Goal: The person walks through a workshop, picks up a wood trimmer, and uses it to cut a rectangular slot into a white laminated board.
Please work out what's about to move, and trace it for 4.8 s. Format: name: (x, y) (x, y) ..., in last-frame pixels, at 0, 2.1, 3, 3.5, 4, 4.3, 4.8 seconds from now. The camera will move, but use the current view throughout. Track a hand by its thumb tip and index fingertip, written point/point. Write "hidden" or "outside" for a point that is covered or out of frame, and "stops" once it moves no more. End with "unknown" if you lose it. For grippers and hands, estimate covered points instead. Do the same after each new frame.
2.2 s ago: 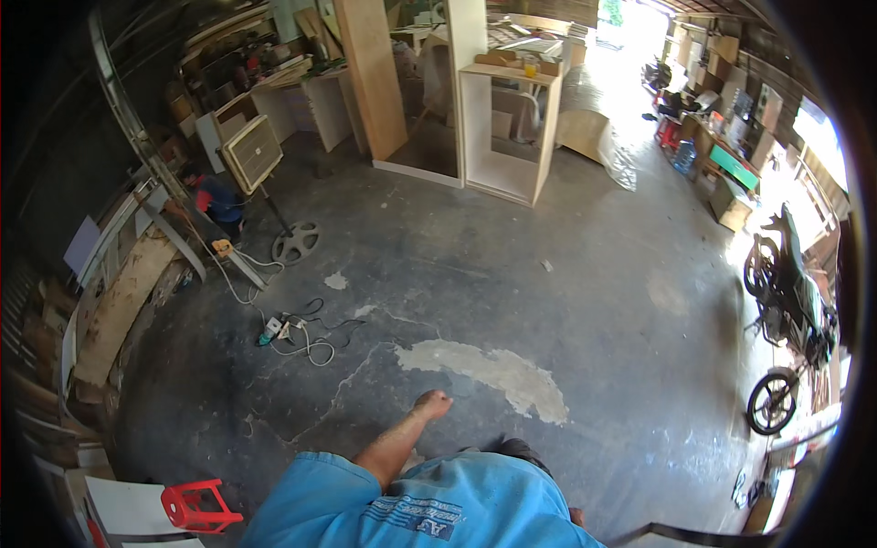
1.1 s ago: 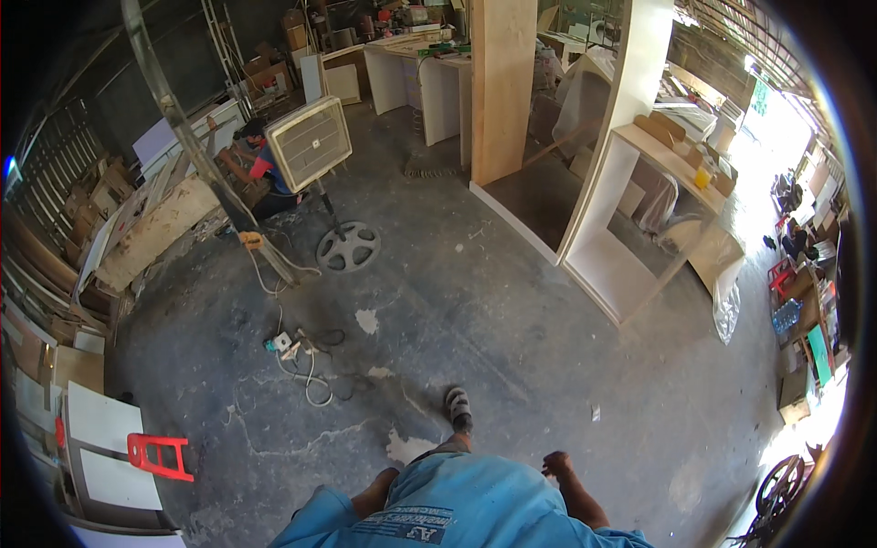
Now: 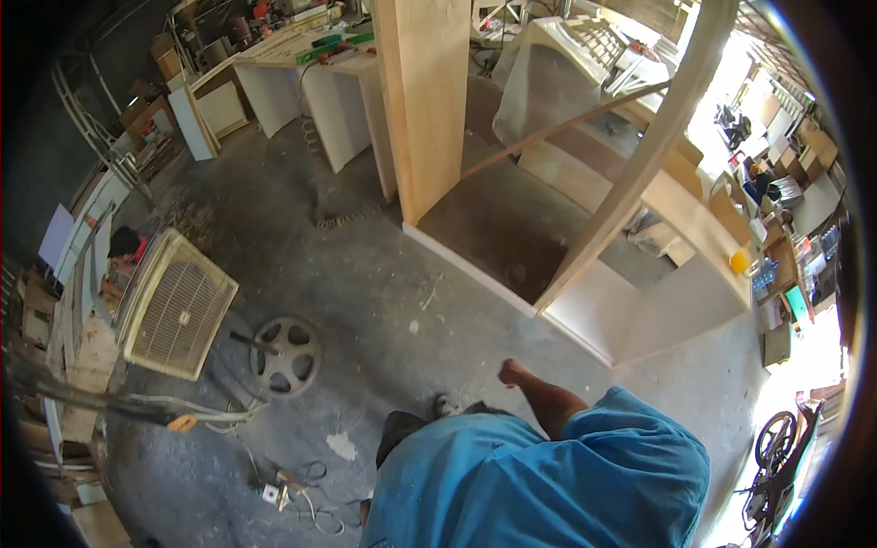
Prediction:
left hand: (385, 470)/(381, 480) (220, 201)/(220, 204) (178, 57)/(198, 47) (207, 82)/(206, 87) (216, 124)/(214, 131) (221, 113)/(218, 120) (232, 97)/(230, 102)
right hand: (511, 381)/(514, 380) (312, 167)/(315, 168) (270, 118)/(272, 119) (271, 125)/(273, 126) (250, 106)/(251, 106) (241, 87)/(243, 89) (272, 86)/(274, 87)

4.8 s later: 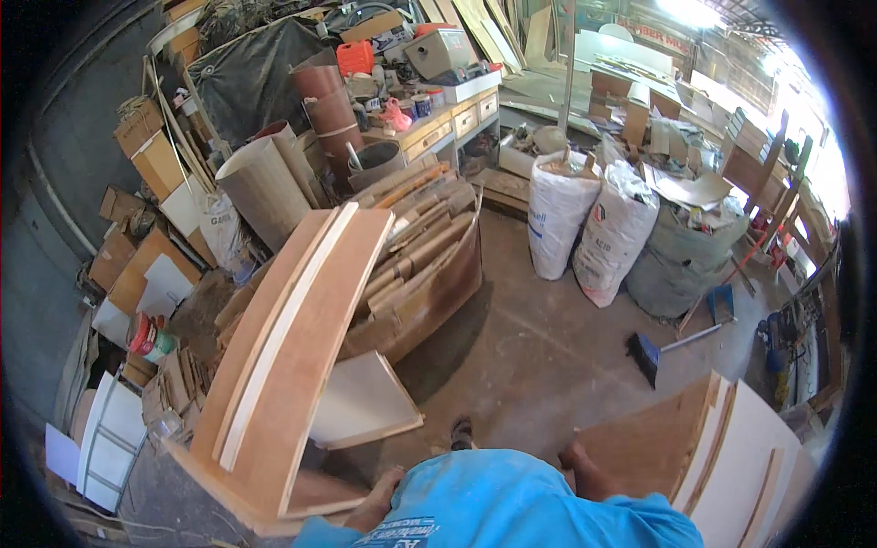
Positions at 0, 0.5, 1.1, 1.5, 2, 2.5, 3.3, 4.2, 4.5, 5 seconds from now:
left hand: (415, 477)/(404, 478) (437, 354)/(429, 362) (527, 253)/(523, 260) (542, 228)/(536, 239) (520, 178)/(514, 186) (505, 197)/(497, 208) (462, 162)/(464, 169) (488, 164)/(482, 170) (493, 158)/(488, 162) (510, 164)/(505, 169)
right hand: (563, 464)/(563, 460) (559, 442)/(562, 444) (604, 311)/(605, 313) (589, 286)/(592, 290) (593, 237)/(594, 243) (585, 203)/(586, 209) (548, 154)/(552, 159) (555, 184)/(555, 189) (551, 188)/(549, 191) (564, 202)/(561, 206)

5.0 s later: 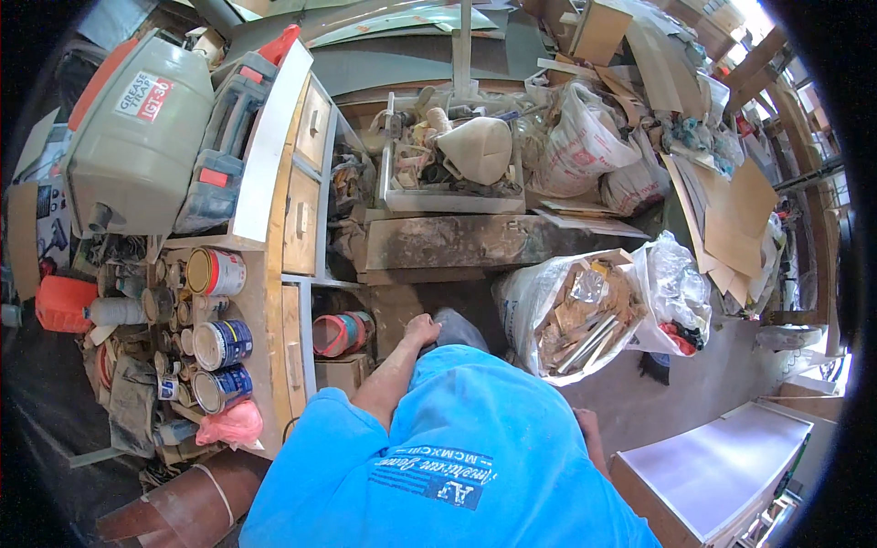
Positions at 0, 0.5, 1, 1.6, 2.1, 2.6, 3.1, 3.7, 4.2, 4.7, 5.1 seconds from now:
left hand: (440, 327)/(432, 330) (395, 309)/(388, 316) (372, 375)/(375, 386) (398, 395)/(401, 405) (384, 365)/(387, 375) (378, 342)/(380, 353) (374, 313)/(373, 323) (374, 289)/(369, 299) (386, 285)/(378, 287) (429, 286)/(421, 284) (471, 331)/(460, 326)
right hand: (573, 407)/(571, 413) (513, 375)/(517, 378) (427, 173)/(429, 173) (422, 152)/(417, 141) (414, 176)/(413, 170) (455, 309)/(454, 303) (482, 308)/(484, 307) (486, 325)/(489, 325) (495, 398)/(500, 399) (510, 421)/(513, 423) (550, 449)/(548, 447)

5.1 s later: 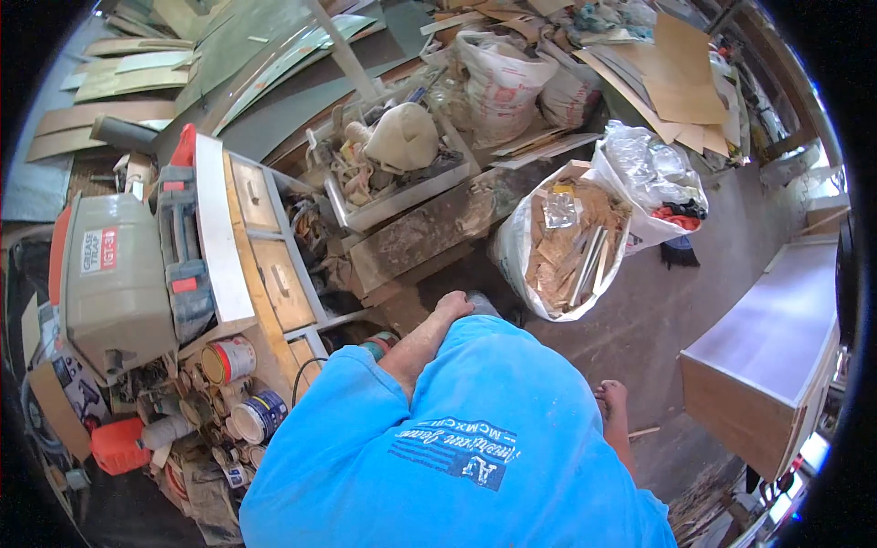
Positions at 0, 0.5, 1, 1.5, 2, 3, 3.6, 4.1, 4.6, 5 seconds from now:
left hand: (474, 303)/(464, 303) (470, 277)/(459, 275) (490, 231)/(484, 242) (647, 230)/(642, 229) (685, 247)/(674, 247) (740, 219)/(733, 218) (758, 195)/(751, 194) (776, 140)/(772, 141) (757, 136)/(755, 140) (745, 118)/(743, 125)
right hand: (603, 380)/(601, 379) (576, 393)/(573, 394) (611, 389)/(608, 390) (711, 357)/(708, 358) (680, 382)/(679, 385) (762, 311)/(760, 315) (781, 276)/(780, 281) (790, 225)/(791, 227) (784, 164)/(783, 167) (762, 101)/(761, 102)

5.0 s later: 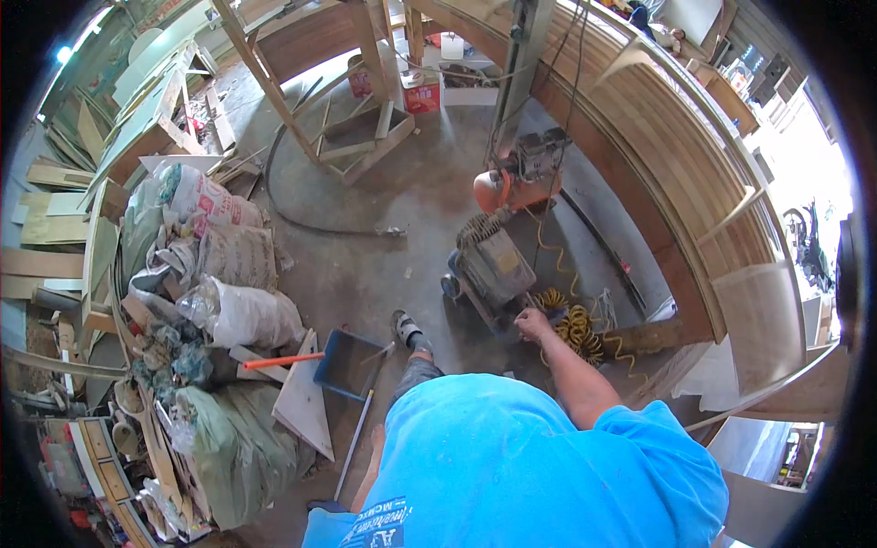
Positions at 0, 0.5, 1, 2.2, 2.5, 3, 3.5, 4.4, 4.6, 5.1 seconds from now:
left hand: (384, 422)/(383, 430) (314, 308)/(318, 323) (315, 327)/(312, 337) (257, 250)/(256, 256) (230, 239)/(231, 244) (253, 292)/(251, 299) (228, 224)/(231, 227) (225, 175)/(228, 180) (205, 158)/(207, 166) (205, 143)/(206, 151)
right hand: (516, 324)/(517, 323) (496, 310)/(499, 311) (448, 248)/(450, 250) (411, 217)/(413, 217) (331, 180)/(336, 181) (338, 181)/(342, 180) (264, 144)/(266, 145) (285, 100)/(288, 100) (265, 93)/(269, 95) (272, 94)/(276, 95)

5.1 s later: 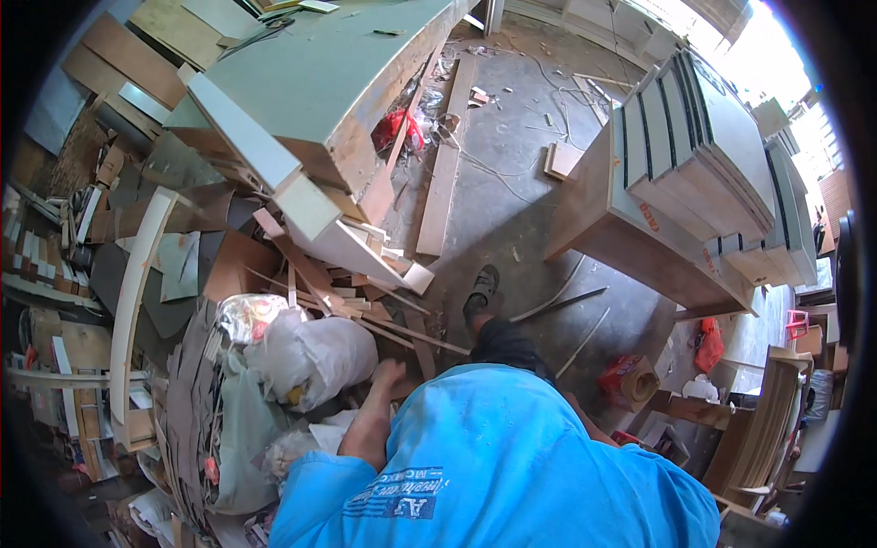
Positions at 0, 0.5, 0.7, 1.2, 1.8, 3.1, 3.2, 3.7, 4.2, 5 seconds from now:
left hand: (403, 364)/(395, 368) (431, 282)/(424, 289) (447, 212)/(444, 223) (446, 193)/(439, 199) (475, 89)/(470, 94) (516, 28)/(511, 32) (517, 17)/(511, 21) (523, 26)/(519, 29) (541, 18)/(536, 21) outside
right hand: (549, 401)/(552, 402) (567, 225)/(566, 227) (553, 186)/(553, 190) (572, 201)/(574, 203) (566, 130)/(565, 131) (596, 83)/(599, 85) (585, 77)/(587, 81) (598, 62)/(599, 64) (589, 26)/(590, 28) (606, 43)/(605, 45)

